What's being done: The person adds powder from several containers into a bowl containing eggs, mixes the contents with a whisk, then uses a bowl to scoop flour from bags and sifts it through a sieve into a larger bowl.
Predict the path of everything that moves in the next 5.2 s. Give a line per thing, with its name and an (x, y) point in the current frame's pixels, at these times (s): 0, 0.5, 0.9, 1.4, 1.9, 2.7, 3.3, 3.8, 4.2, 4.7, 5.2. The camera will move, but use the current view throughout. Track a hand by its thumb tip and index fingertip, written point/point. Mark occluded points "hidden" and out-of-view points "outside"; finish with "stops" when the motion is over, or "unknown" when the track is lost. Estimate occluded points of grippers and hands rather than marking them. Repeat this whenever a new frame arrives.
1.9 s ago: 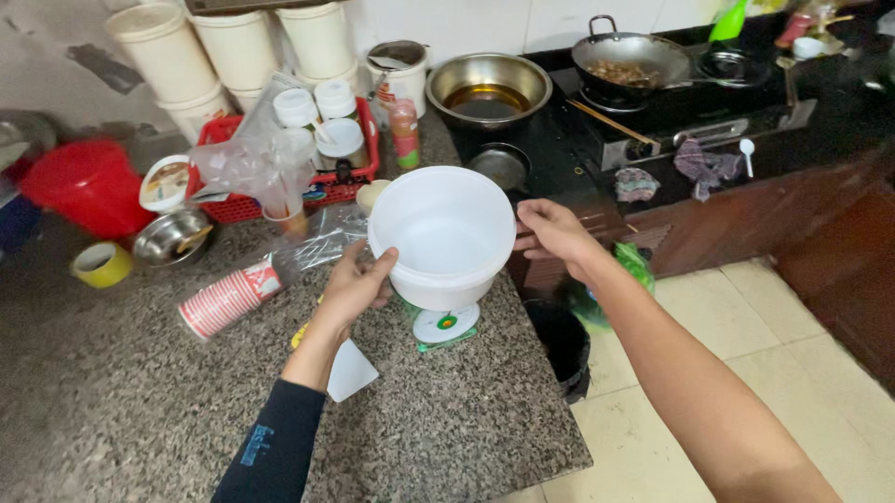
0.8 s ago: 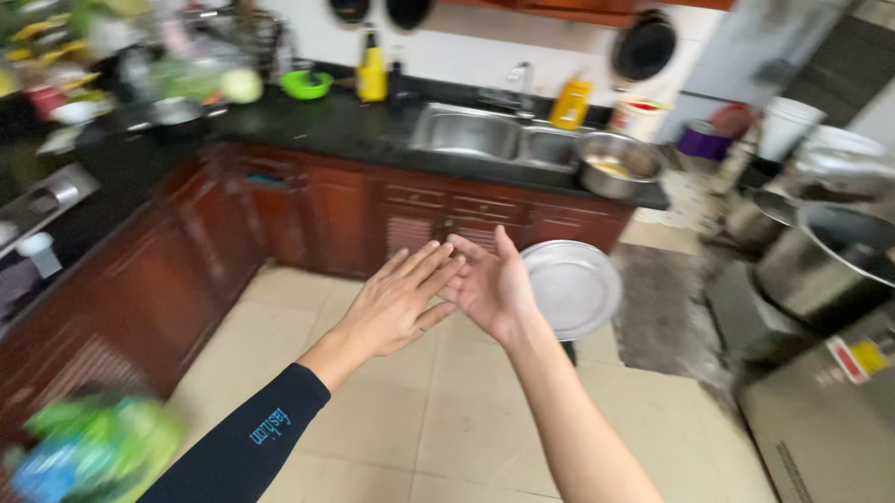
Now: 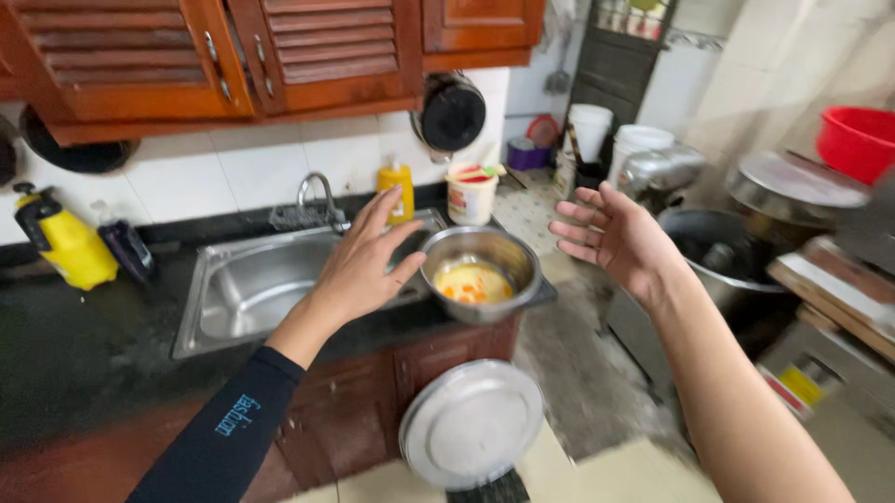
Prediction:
solid-panel wooden cabinet door: (482, 24) (482, 24) (516, 52) (543, 74) (634, 86) stops
yellow powder can: hidden hidden hidden (503, 90) (522, 87) (565, 130) (572, 370) (579, 395) (571, 394) (576, 392) (580, 394)
purple plastic lid: hidden hidden hidden (509, 56) (528, 54) (571, 78) (536, 342) (524, 312) (568, 341) (575, 344) (582, 351)
short translucent plastic spoon: hidden hidden hidden hidden hidden hidden hidden (574, 397) (575, 398) (565, 379) (554, 359)
left hand: (423, 258)/(419, 223) (444, 185)/(446, 150) (460, 151)/(464, 112) (464, 142)/(472, 105) (560, 109)/(522, 77) (590, 140)/(551, 93) (537, 330)/(541, 320) (514, 319)/(517, 315) (534, 343)/(542, 334) (547, 347)/(553, 339) (547, 354)/(552, 352)
right hand: (608, 181)/(577, 192) (562, 119)/(549, 139) (549, 141)/(533, 159) (609, 161)/(580, 172) (713, 218)/(668, 181) (612, 193)/(577, 189) (604, 359)/(574, 348) (607, 387)/(572, 362) (618, 387)/(583, 369) (621, 388)/(584, 376) (628, 391)/(590, 383)

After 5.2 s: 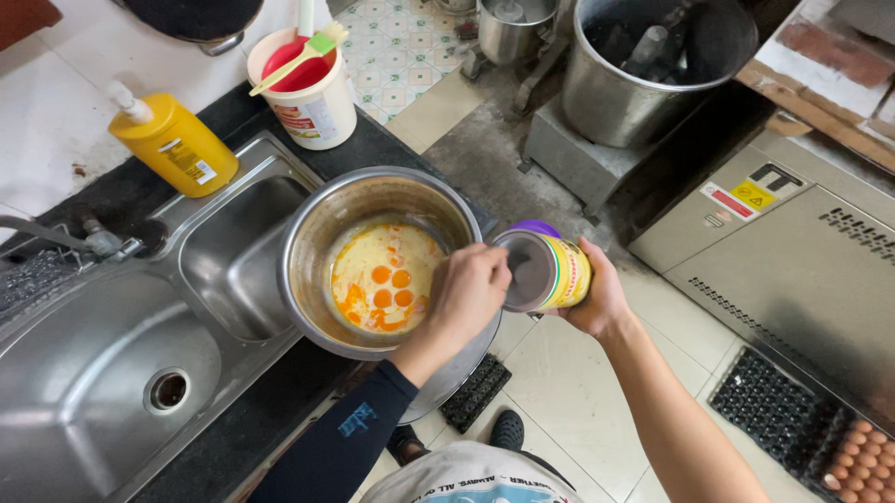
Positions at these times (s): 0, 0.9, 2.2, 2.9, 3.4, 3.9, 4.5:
yellow powder can: (545, 272) (531, 250) (526, 250) (547, 248) (534, 217) (489, 227) (453, 185)
purple plastic lid: (534, 228) hidden (537, 214) (567, 216) (464, 217) (451, 204) (383, 162)
short translucent plastic spoon: (515, 260) (370, 244) (483, 243) (456, 223) (518, 228) hidden hidden
left hand: (505, 260)/(506, 252) (363, 246)/(362, 236) (446, 242)/(454, 234) (429, 223)/(433, 211) (440, 179)/(485, 173) (485, 237)/(463, 155) (400, 169)/(345, 103)
right hand: (582, 237)/(539, 247) (579, 229)/(539, 236) (573, 225)/(531, 231) (597, 225)/(554, 229) (556, 197)/(497, 210) (527, 197)/(476, 203) (537, 158)/(475, 161)

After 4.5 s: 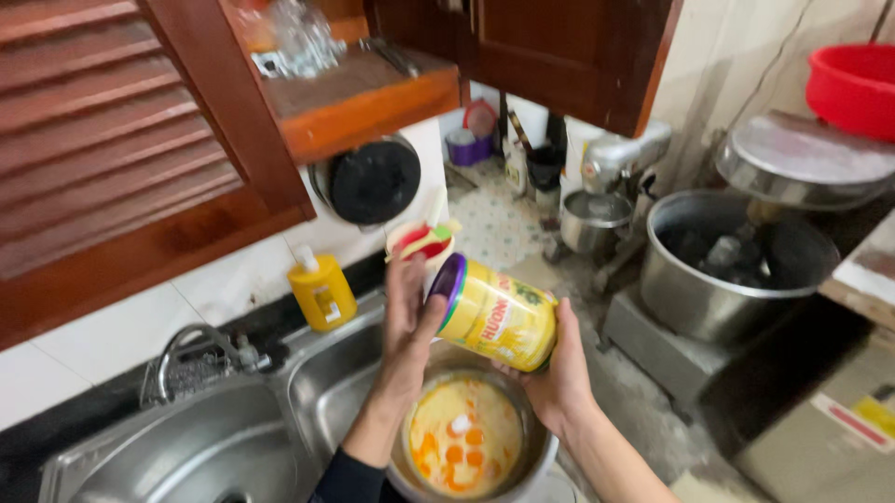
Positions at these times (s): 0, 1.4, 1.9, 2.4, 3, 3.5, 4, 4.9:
yellow powder can: (495, 314) (316, 29) (316, 29) (316, 29) (316, 29) (316, 29) (316, 29) hidden
purple plastic lid: (446, 292) outside outside outside outside hidden hidden hidden
white jar with green and orange label: hidden outside outside outside (479, 264) (562, 355) (564, 369) (558, 373)
white screw lid: hidden outside outside outside (446, 222) (516, 336) (522, 353) (499, 331)
left hand: (456, 299)/(422, 250) outside outside outside (475, 316)/(439, 229) (510, 385)/(542, 307) (518, 402)/(544, 302) (508, 308)/(503, 318)
right hand: (564, 301)/(514, 299) outside (542, 7)/(521, 19) (518, 52)/(495, 61) (544, 254)/(489, 253) (612, 338)/(579, 337) (615, 357)/(583, 351) (617, 370)/(579, 362)

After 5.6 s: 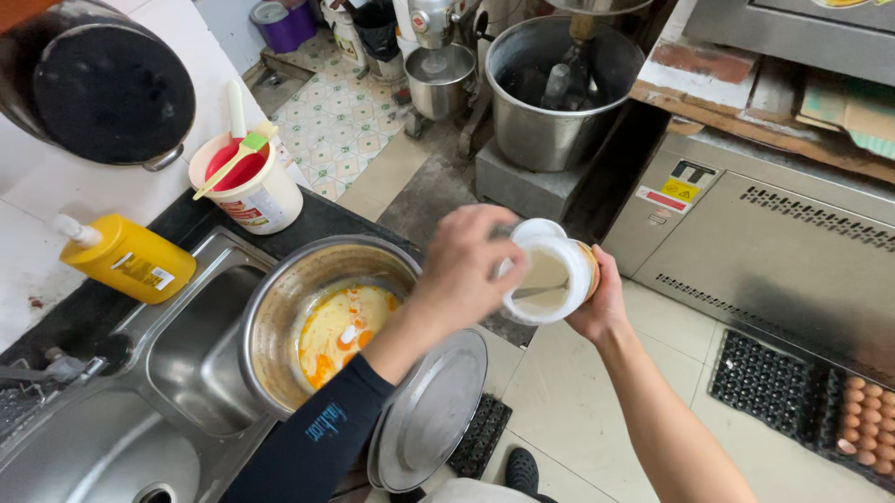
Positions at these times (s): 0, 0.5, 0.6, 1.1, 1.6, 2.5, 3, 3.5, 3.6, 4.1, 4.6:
white jar with green and orange label: (548, 278) (560, 277) (568, 280) (570, 294) (567, 286) (548, 271) (535, 265) (522, 263) (518, 261) (504, 262) (511, 262)
long white plastic spoon: (538, 291) (555, 282) (554, 274) (555, 287) (555, 290) (519, 271) (506, 258) (478, 249) (474, 251) (447, 254) (370, 285)
left hand: (519, 269)/(513, 264) (527, 295)/(520, 280) (533, 284)/(523, 269) (530, 310)/(534, 305) (531, 312)/(544, 297) (479, 269)/(474, 266) (458, 264)/(453, 266) (424, 261)/(421, 263) (429, 266)/(424, 264) (384, 272)/(394, 276) (345, 293)/(342, 298)
right hand: (596, 245)/(556, 243) (603, 246)/(562, 246) (604, 246)/(562, 248) (598, 244)/(556, 245) (597, 245)/(556, 248) (583, 256)/(544, 255) (571, 252)/(534, 254) (561, 249)/(527, 253) (558, 250)/(524, 253) (550, 249)/(515, 252) (556, 244)/(522, 251)

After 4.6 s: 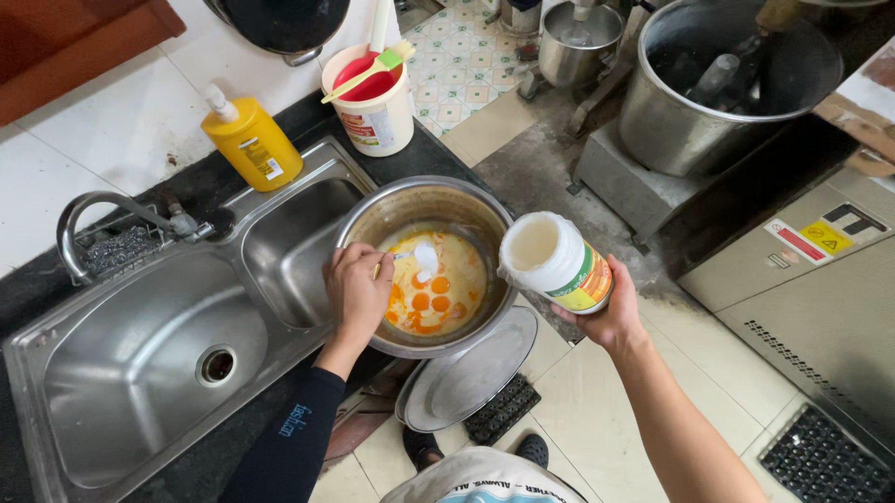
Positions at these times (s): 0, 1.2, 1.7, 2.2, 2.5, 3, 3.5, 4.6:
white jar with green and orange label: (558, 264) (537, 234) (501, 219) (504, 189) (523, 196) outside outside hidden
white screw lid: hidden (472, 243) (439, 190) (432, 183) (473, 189) outside outside hidden
left hand: (390, 257)/(386, 260) (459, 222)/(480, 222) (453, 204)/(422, 137) (439, 175)/(410, 119) (497, 224)/(489, 141) outside outside outside
right hand: (610, 256)/(572, 255) (556, 230)/(497, 237) (555, 205)/(510, 210) (575, 167)/(548, 156) (560, 149)/(510, 176) outside outside outside

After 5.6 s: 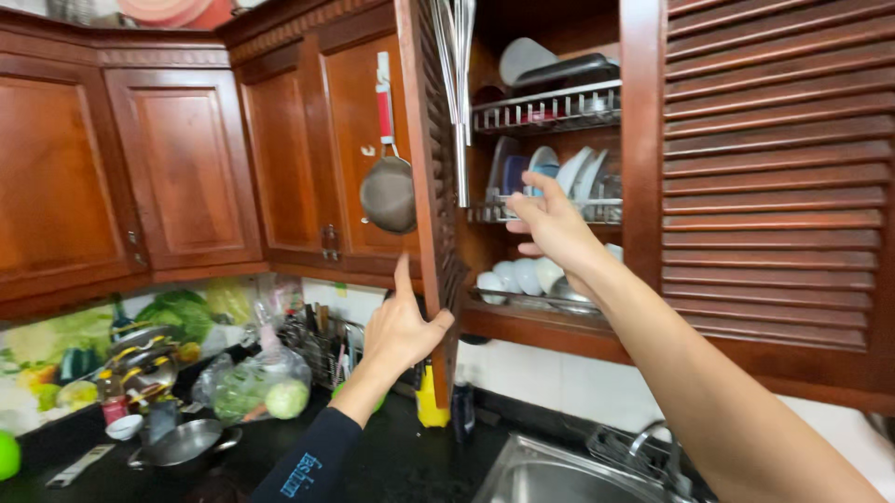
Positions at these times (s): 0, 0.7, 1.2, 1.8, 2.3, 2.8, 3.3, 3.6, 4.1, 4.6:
louvered wooden cabinet door: (434, 182) (420, 158) (453, 129) (469, 140) (443, 245) (451, 325) hidden hidden hidden hidden
large steel whisk: (459, 77) (490, 47) (558, 1) (628, 11) (675, 364) outside outside outside outside hidden
left hand: (448, 310)/(399, 247) (438, 213)/(381, 129) (478, 199)/(417, 110) (493, 222)/(435, 133) (528, 301)/(486, 236) outside outside outside outside unknown
right hand: (515, 200)/(526, 178) (496, 130)/(515, 111) (577, 79)/(599, 78) (627, 77)/(635, 111) (659, 404)/(670, 407) outside outside outside unknown

